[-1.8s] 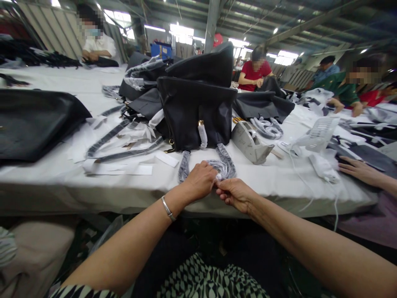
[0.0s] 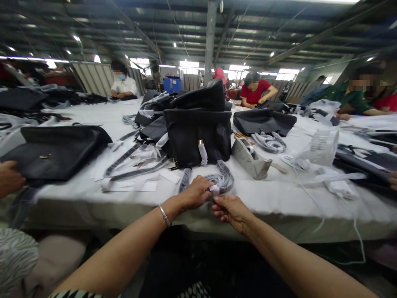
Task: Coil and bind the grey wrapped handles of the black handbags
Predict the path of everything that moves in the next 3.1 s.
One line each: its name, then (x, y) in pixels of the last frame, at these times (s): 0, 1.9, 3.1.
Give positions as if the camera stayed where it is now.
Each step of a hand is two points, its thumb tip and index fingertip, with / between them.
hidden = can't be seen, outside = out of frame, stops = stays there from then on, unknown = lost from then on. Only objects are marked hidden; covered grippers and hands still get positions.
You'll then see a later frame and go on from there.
left hand: (209, 194)/(214, 190) (206, 197)/(209, 188) (213, 201)/(211, 191)
right hand: (214, 197)/(215, 200) (220, 184)/(225, 186) (220, 195)/(216, 193)

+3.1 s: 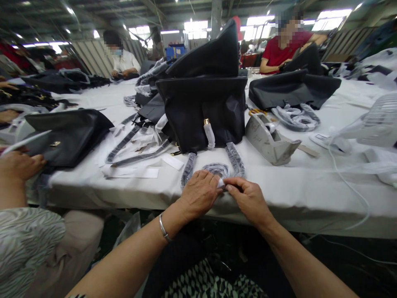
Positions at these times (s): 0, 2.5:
right hand: (229, 186)/(224, 182) (234, 130)/(235, 130)

